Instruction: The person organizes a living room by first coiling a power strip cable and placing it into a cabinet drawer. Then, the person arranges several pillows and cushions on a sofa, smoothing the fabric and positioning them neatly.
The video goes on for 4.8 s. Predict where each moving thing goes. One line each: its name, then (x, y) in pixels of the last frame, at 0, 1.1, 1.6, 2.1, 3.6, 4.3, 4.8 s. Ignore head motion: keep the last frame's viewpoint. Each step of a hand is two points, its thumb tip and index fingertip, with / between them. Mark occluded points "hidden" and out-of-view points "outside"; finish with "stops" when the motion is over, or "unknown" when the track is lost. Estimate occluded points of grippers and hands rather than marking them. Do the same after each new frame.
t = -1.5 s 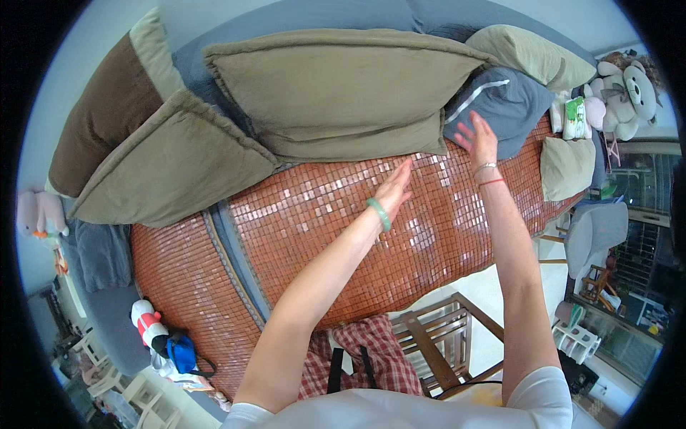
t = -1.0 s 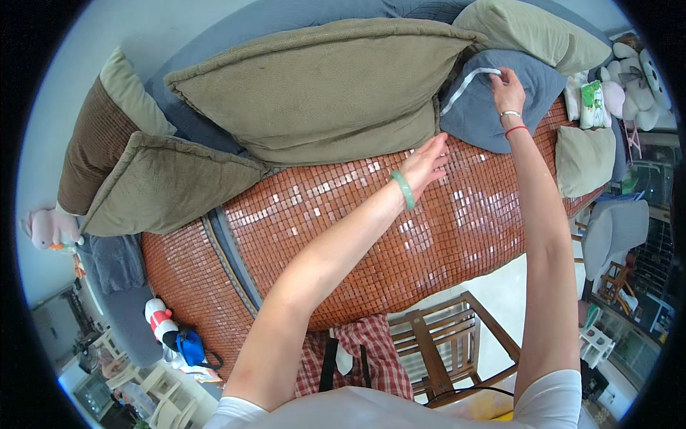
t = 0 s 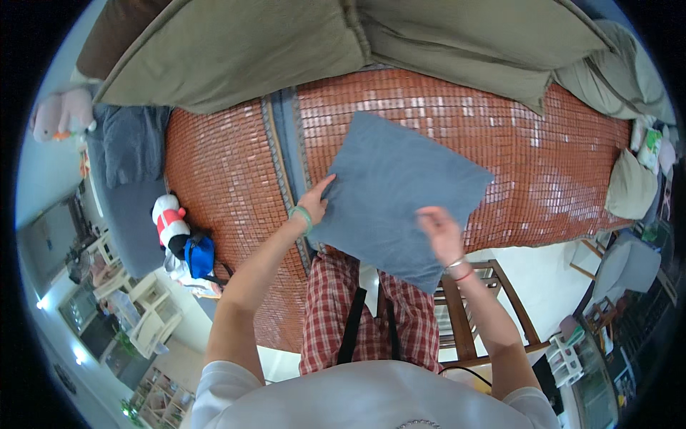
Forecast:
blue-gray square pillow: (399, 198) (245, 207) (231, 206) (164, 202) (119, 149) stops
brown corduroy pillow with beige ends: (113, 32) (113, 32) (113, 32) (113, 32) (113, 32) (113, 32) (96, 30)
large olive cushion: (236, 51) (236, 51) (236, 51) (236, 51) (236, 51) (236, 51) (242, 36)
left hand: (326, 202)/(333, 175) (238, 217)/(233, 190) (230, 224)/(215, 203) (182, 229)/(181, 225) (130, 174)/(122, 166) (120, 56)/(131, 49) (128, 59)/(141, 46)
right hand: (421, 220)/(421, 213) (294, 215)/(265, 187) (288, 189)/(270, 152) (163, 139)/(165, 125) (128, 125)/(132, 108) outside unknown

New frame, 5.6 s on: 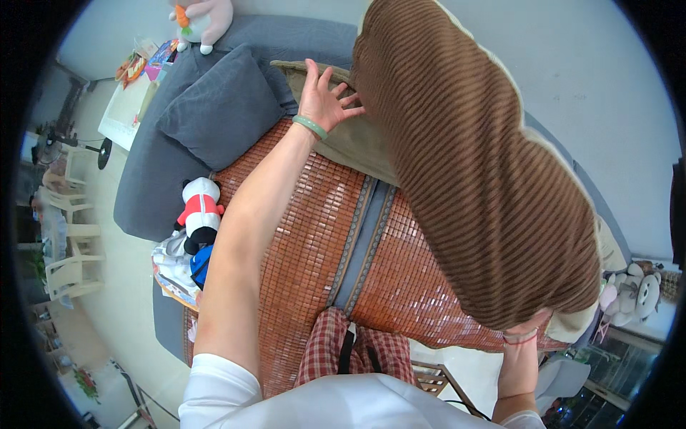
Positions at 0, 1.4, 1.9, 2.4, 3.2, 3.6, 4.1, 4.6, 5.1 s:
brown corduroy pillow with beige ends: (477, 172) (356, 283) stops
large olive cushion: (354, 129) (405, 130) (401, 136) (377, 109) (379, 116) (370, 110) (380, 114) (371, 115) (371, 115)
left hand: (307, 59)/(332, 69) (309, 96)/(287, 84) (305, 96)/(303, 90) (271, 69)/(261, 63) (305, 73)/(287, 52) (304, 87)/(292, 60) (339, 102)/(343, 69) (318, 106)/(314, 80) (310, 193)/(301, 180)
right hand: (543, 283)/(524, 254) (480, 169)/(486, 164) (483, 175)/(482, 175) (446, 133)/(449, 134) (443, 131)/(441, 136) (438, 134)/(461, 127) (462, 129)/(462, 138) (454, 144)/(453, 149) (444, 244)/(450, 242)

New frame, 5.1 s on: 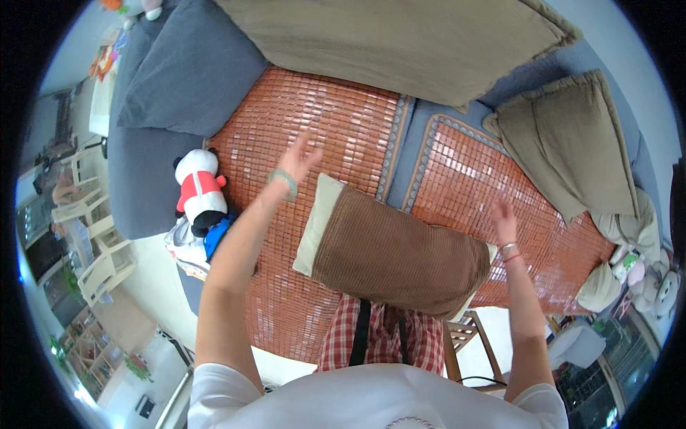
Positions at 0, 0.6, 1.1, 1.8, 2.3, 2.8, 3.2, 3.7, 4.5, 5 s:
brown corduroy pillow with beige ends: (391, 252) (359, 260) (365, 258) (365, 258) (365, 258) (365, 258) (365, 258) (373, 242) (374, 215) (374, 215)
large olive cushion: (568, 145) (568, 145) (568, 145) (583, 184) (556, 218) (354, 302) (293, 269) (280, 269) stops
long bamboo tile mat: (504, 209) (504, 209) (504, 209) (504, 209) (504, 209) (504, 209) (504, 209) (504, 209) (493, 222) (498, 206)
left hand: (321, 151)/(309, 133) (287, 224)/(280, 210) (475, 155)/(466, 131) (552, 138)/(539, 109) (540, 258)/(538, 248) (186, 307)/(193, 296) (169, 323)/(171, 317) (201, 276)/(196, 265) (423, 133)/(405, 124) (460, 137)/(451, 133)
right hand: (492, 205)/(498, 199) (442, 274)/(438, 275) (561, 194)/(555, 195) (566, 209)/(551, 205) (544, 231)/(535, 224) (445, 312)/(437, 317) (325, 305)/(329, 313) (402, 264)/(416, 248) (493, 163)/(501, 153) (526, 145)/(525, 155)

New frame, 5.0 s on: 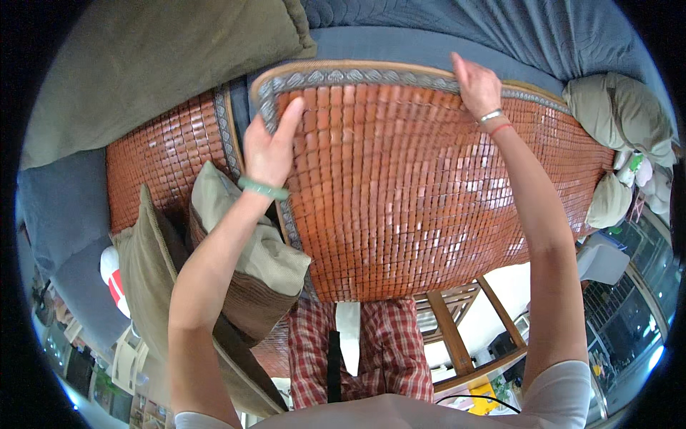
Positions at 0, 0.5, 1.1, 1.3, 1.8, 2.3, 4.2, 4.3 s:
large olive cushion: (155, 64) (155, 64) (134, 69) (143, 60) (144, 56) (111, 70) stops
long bamboo tile mat: (429, 182) (413, 152) (426, 146) (431, 149) (451, 162) (416, 159) stops
left hand: (299, 101)/(295, 97) (293, 58)/(275, 56) (263, 16)/(266, 28) (271, 16)/(267, 24) (288, 44)/(289, 39) (261, 116)/(254, 95) (651, 114)/(645, 99) (649, 118)/(643, 106)
right hand: (452, 54)/(460, 71) (421, 22)/(427, 35) (316, 68)/(314, 37) (286, 91)/(291, 56) (275, 98)/(276, 67) (357, 277)/(341, 269) (648, 174)/(637, 159) (648, 176)/(636, 162)

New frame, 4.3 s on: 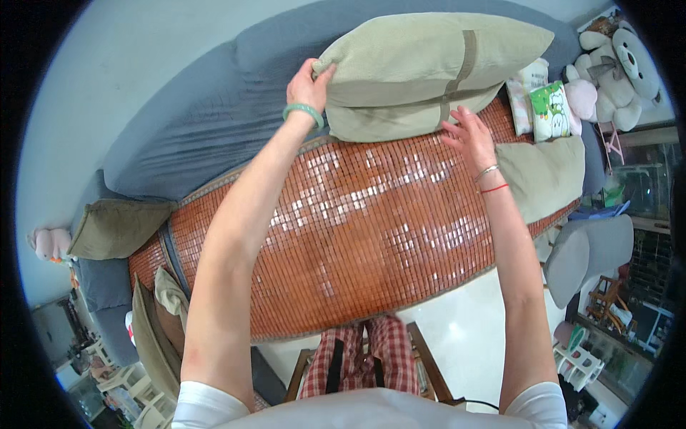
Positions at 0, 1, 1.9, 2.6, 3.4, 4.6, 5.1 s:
long bamboo tile mat: (359, 236) (359, 236) (361, 201) (364, 185) (449, 165) stops
large beige cushion: (423, 75) (414, 294) (419, 291) (419, 291) (419, 291) (380, 210) (403, 182)
left hand: (338, 69)/(328, 70) (347, 392)/(347, 385) (335, 133)/(318, 130) (324, 130)/(321, 129) (327, 159)/(321, 143) (280, 213)/(269, 209) (490, 193)/(481, 172)
right hand: (470, 110)/(461, 110) (467, 355)/(463, 364) (403, 104)/(413, 103) (400, 100)/(404, 98) (403, 115)/(400, 103) (440, 204)/(443, 203) (522, 200)/(515, 209)

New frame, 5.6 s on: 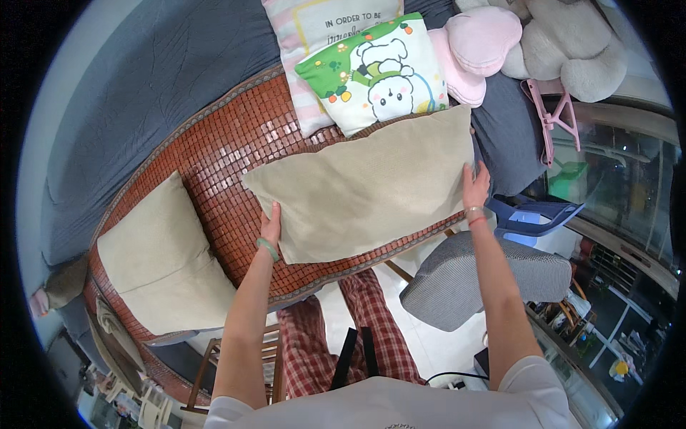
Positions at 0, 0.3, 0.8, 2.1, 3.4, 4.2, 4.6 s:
long bamboo tile mat: (230, 188) (230, 188) (230, 188) (230, 188) (230, 188) (289, 106) (309, 108)
beige rectangular pillow: (364, 188) (343, 198) (253, 272) (229, 256) stops
green and white cartoon pillow: (375, 75) (375, 75) (375, 75) (362, 241) (372, 217) stops
pink and white pillow with lettering: (327, 43) (327, 43) (327, 43) (312, 169) (320, 168) stops
left hand: (277, 201)/(269, 207) (237, 199)/(244, 201) (164, 262)/(163, 258) (284, 253)/(282, 257) (267, 114)/(267, 106) (245, 84)/(238, 88) (255, 86)/(245, 86)
right hand: (466, 166)/(474, 164) (458, 180)/(453, 184) (356, 260)/(359, 268) (449, 134)/(444, 133) (519, 106)/(513, 89) (434, 54)/(443, 57) (437, 66)/(447, 69)

